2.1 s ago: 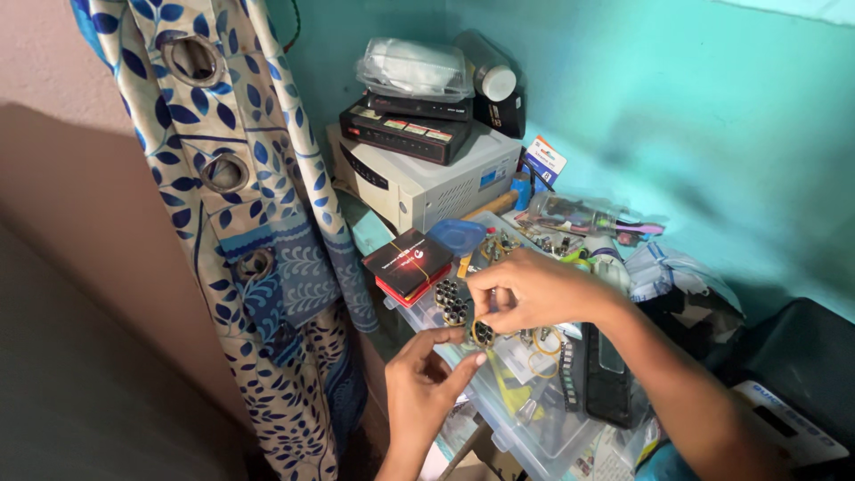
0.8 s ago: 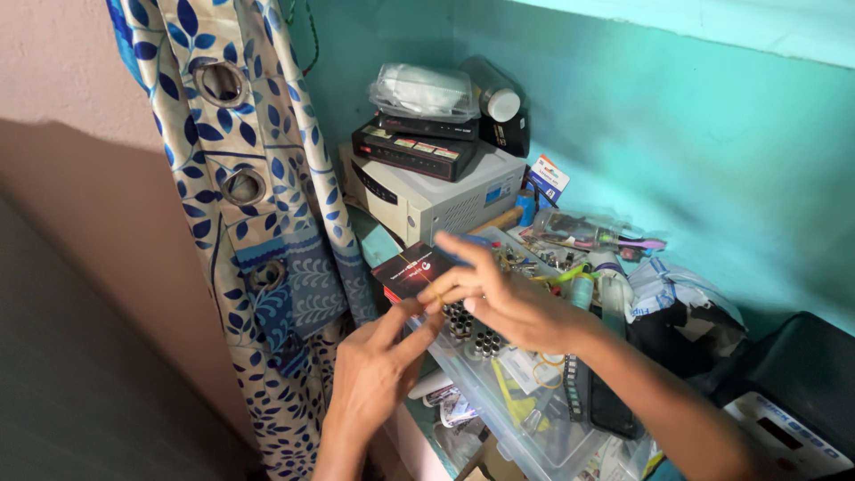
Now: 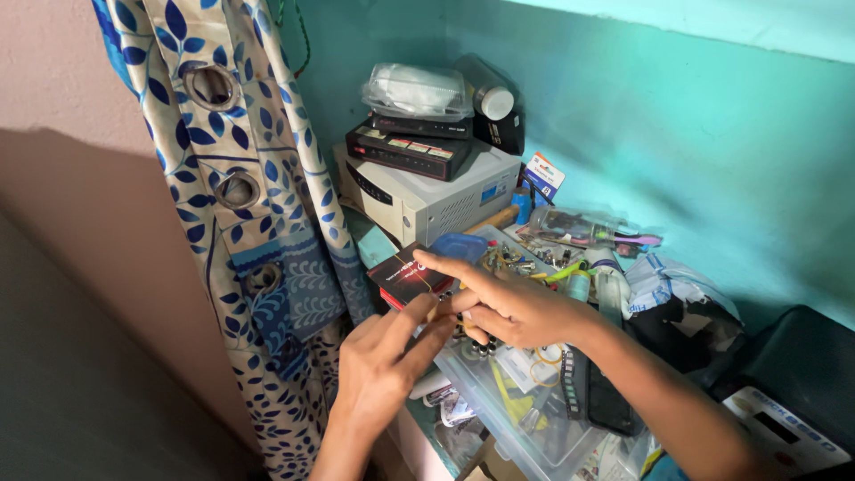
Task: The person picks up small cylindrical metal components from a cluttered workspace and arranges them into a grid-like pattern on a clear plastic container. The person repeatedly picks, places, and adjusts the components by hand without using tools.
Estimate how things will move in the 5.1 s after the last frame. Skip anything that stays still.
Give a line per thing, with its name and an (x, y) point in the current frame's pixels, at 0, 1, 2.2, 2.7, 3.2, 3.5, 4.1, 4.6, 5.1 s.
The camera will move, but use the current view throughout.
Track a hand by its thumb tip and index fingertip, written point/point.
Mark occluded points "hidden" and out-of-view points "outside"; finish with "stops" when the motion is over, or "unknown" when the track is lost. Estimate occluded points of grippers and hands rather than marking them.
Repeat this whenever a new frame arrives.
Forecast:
yellow rubber band: (446, 318) (463, 327) (473, 330) (476, 336) (480, 344) (480, 342) (481, 344) hidden hidden
bundle of metal cylinders: (484, 347) (484, 347) (484, 347) (486, 333) (483, 333) (481, 333) (483, 335) (482, 338) (482, 327)
left hand: (435, 344)/(447, 324) (467, 366)/(454, 337) (482, 358)/(469, 342) (478, 354)/(469, 348) (479, 353)/(471, 348) (469, 354)/(473, 346) (479, 348)/(470, 327) (477, 349)/(476, 331) (472, 350)/(480, 333)
right hand: (472, 315)/(424, 250) (486, 339)/(480, 318) (505, 342)/(480, 325) (505, 344)/(478, 321) (502, 345)/(481, 327) (500, 340)/(487, 325) (498, 346)/(490, 326) (498, 348)/(491, 327) (495, 349)/(480, 326)

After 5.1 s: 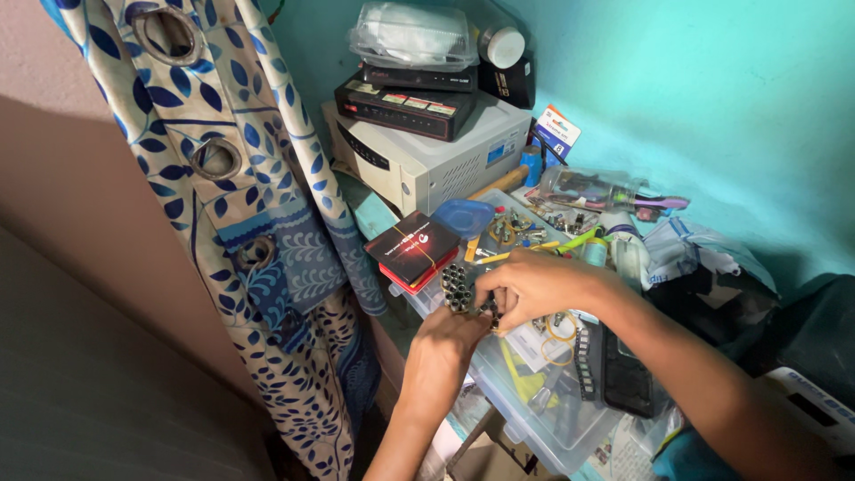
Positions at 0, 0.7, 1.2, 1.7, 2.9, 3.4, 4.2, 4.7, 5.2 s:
left hand: (479, 336)/(488, 319) (478, 341)/(483, 324) (478, 347)/(485, 329) (479, 347)/(494, 311) (481, 341)/(491, 310) (479, 341)/(494, 313) (493, 371)/(475, 333) (489, 367)/(474, 332) (489, 361)/(486, 343)
right hand: (504, 334)/(487, 308) (502, 334)/(488, 310) (505, 333)/(491, 309) (506, 327)/(491, 308) (520, 305)/(493, 305) (514, 305)/(480, 296) (507, 320)/(481, 299) (496, 310)/(489, 287) (554, 310)/(540, 296)

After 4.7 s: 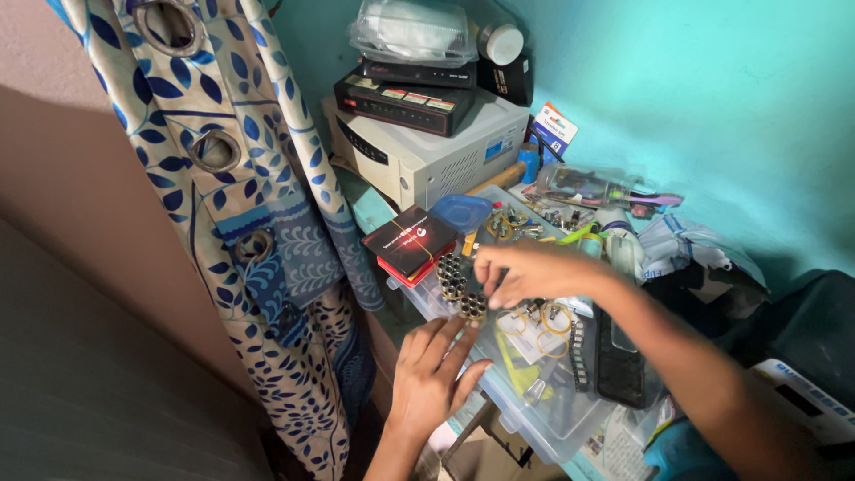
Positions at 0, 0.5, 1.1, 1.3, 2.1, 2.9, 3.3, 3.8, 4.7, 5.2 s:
small metal cylinder: hidden hidden hidden hidden hidden (539, 247) (546, 236) (540, 247) (510, 313) (513, 303)
left hand: (487, 363)/(472, 328) (487, 357)/(485, 339) (498, 335)/(489, 313) (494, 340)/(488, 309) (488, 339)/(470, 300) (513, 303)/(501, 283) (519, 271)/(514, 262) (397, 221)/(399, 219) (366, 335)/(348, 337) (465, 347)/(456, 340)
right hand: (494, 306)/(487, 284) (551, 307)/(538, 292) (530, 288)/(524, 284) (551, 287)/(537, 276) (555, 290)/(546, 278) (543, 260)/(522, 235) (553, 248)/(535, 225) (542, 258)/(530, 242) (515, 330)/(504, 315) (521, 311)/(499, 298)

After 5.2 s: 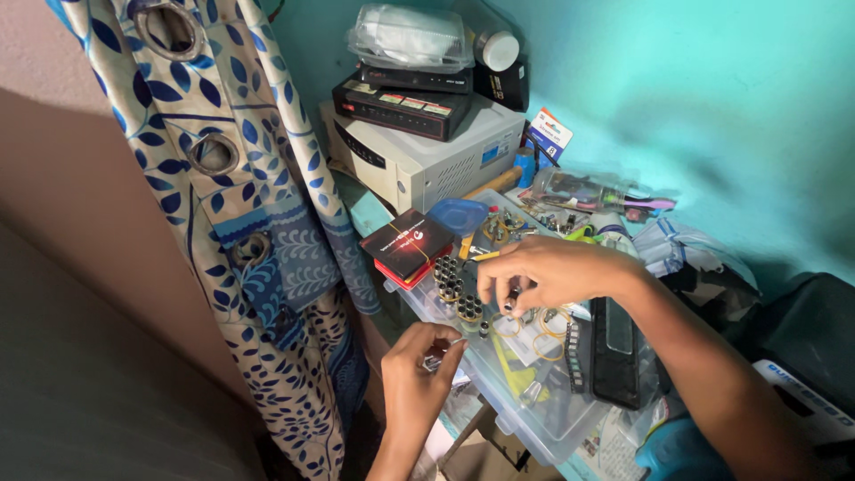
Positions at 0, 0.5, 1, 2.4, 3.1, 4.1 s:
small metal cylinder: (510, 302) (498, 317) (491, 321) stops
small metal cylinder: hidden hidden hidden (487, 290) (513, 314) (505, 319)
left hand: (462, 345)/(454, 339) (480, 347)/(473, 330) stops
right hand: (518, 309)/(497, 297) (508, 326)/(498, 310) (503, 332)/(487, 314) (497, 299)/(489, 287) (525, 327)/(512, 312) (513, 325)/(495, 307)

